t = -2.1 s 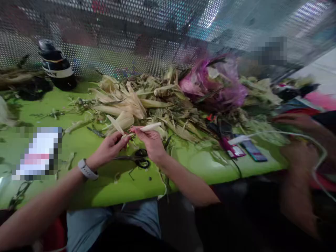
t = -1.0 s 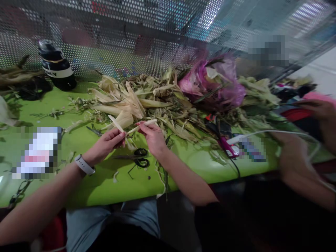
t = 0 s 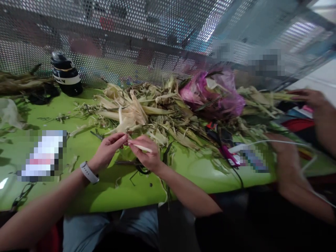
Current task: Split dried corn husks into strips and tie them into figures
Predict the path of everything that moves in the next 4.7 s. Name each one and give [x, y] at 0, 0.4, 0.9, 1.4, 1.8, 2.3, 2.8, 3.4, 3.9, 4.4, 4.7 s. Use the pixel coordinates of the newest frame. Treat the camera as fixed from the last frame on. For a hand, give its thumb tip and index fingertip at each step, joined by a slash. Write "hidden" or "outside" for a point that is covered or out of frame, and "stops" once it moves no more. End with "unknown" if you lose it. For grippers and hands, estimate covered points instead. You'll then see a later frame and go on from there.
knotted corn husk figure: [129, 142] [127, 138] [131, 142] [130, 141] [130, 141] [122, 137] [122, 135] [123, 131] [128, 138] [131, 140] [130, 141]
left hand: [128, 137]/[131, 138] [127, 138]/[127, 144] [135, 145]/[130, 151] [134, 145]/[128, 151] [134, 145]/[128, 151] [123, 136]/[121, 140] [126, 137]/[123, 141] [123, 134]/[122, 136] [129, 143]/[130, 145] stops
right hand: [131, 147]/[127, 143] [139, 138]/[135, 135] [133, 142]/[133, 140] [135, 142]/[135, 141] [133, 142]/[136, 142] [132, 139]/[130, 147] [122, 150]/[126, 148] [129, 142]/[128, 148] [135, 141]/[134, 142] [139, 136]/[141, 137] [136, 137]/[138, 138]

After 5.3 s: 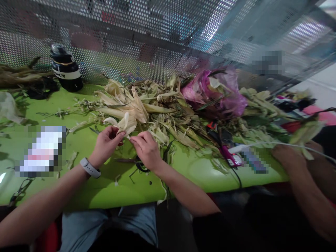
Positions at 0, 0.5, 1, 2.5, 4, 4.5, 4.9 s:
knotted corn husk figure: [123, 131] [129, 138] [132, 134] [131, 136] stops
left hand: [127, 134]/[122, 135] [128, 141]/[128, 142] [132, 140]/[132, 139] [131, 139]/[129, 136] stops
right hand: [132, 141]/[129, 140] [133, 140]/[132, 141] [134, 137]/[134, 138] [135, 136]/[136, 133] [134, 140]/[133, 139] [133, 139]/[135, 142] [134, 140]/[136, 143]

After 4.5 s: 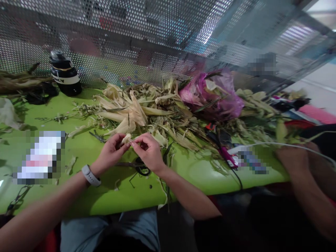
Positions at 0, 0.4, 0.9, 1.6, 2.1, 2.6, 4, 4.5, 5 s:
knotted corn husk figure: [128, 140] [129, 140] [129, 140] [131, 142] [136, 156] [133, 160] [126, 138] [122, 133] [120, 138]
left hand: [132, 145]/[129, 140] [131, 145]/[129, 140] [130, 145]/[129, 141] [133, 149]/[132, 147] [137, 162]/[139, 164] unknown
right hand: [133, 143]/[134, 145] [133, 144]/[136, 147] [132, 144]/[131, 140] [136, 139]/[139, 136] [130, 145]/[134, 146] [129, 145]/[131, 146] [131, 145]/[135, 152] [132, 144]/[136, 149] [122, 157]/[126, 163]

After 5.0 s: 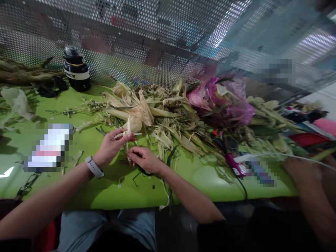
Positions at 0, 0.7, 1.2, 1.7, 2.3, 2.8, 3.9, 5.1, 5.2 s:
knotted corn husk figure: [127, 135] [138, 148] [138, 153] [138, 146] [132, 136] [132, 137] [137, 155] [129, 142] [128, 141]
left hand: [134, 134]/[132, 133] [142, 155]/[143, 157] [144, 158]/[140, 164] [144, 154]/[136, 159] [137, 136]/[140, 138] [137, 141]/[136, 138] [143, 160]/[133, 164] [138, 147]/[132, 147] [137, 148]/[131, 146]
right hand: [128, 155]/[130, 161] [138, 144]/[134, 143] [139, 142]/[137, 140] [141, 137]/[144, 146] [131, 148]/[129, 150] [140, 143]/[143, 152] [134, 144]/[132, 146] [138, 150]/[139, 152] [139, 150]/[140, 153]

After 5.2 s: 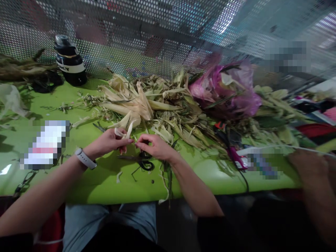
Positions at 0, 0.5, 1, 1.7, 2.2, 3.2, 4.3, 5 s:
knotted corn husk figure: [126, 137] [131, 134] [134, 142] [134, 143] [131, 129] [128, 142] [135, 140] [129, 126]
left hand: [135, 143]/[129, 142] [133, 137]/[135, 139] [140, 149]/[136, 153] [139, 142]/[133, 150] [133, 132]/[139, 131] [138, 153]/[134, 152] [139, 144]/[137, 149] [129, 128]/[132, 125]
right hand: [137, 145]/[138, 148] [147, 132]/[145, 130] [134, 139]/[132, 140] [139, 131]/[143, 140] [133, 142]/[135, 147] [130, 145]/[127, 138] [138, 133]/[141, 139] [140, 134]/[139, 138]

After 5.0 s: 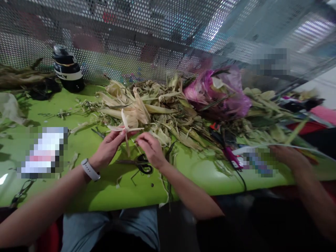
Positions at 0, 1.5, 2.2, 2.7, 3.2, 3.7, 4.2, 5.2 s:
knotted corn husk figure: [127, 131] [133, 145] [134, 148] [135, 143] [136, 155] [135, 147] [128, 133] [135, 140]
left hand: [127, 133]/[130, 129] [137, 152]/[137, 151] [137, 146]/[132, 158] [139, 151]/[137, 154] [142, 160]/[135, 162] [139, 147]/[133, 154] [130, 135]/[130, 132] [137, 147]/[134, 138]
right hand: [138, 138]/[137, 142] [133, 151]/[131, 138] [140, 136]/[137, 134] [139, 135]/[141, 140] [133, 142]/[133, 145] [140, 134]/[143, 141] [127, 149]/[129, 152] [139, 134]/[140, 143]

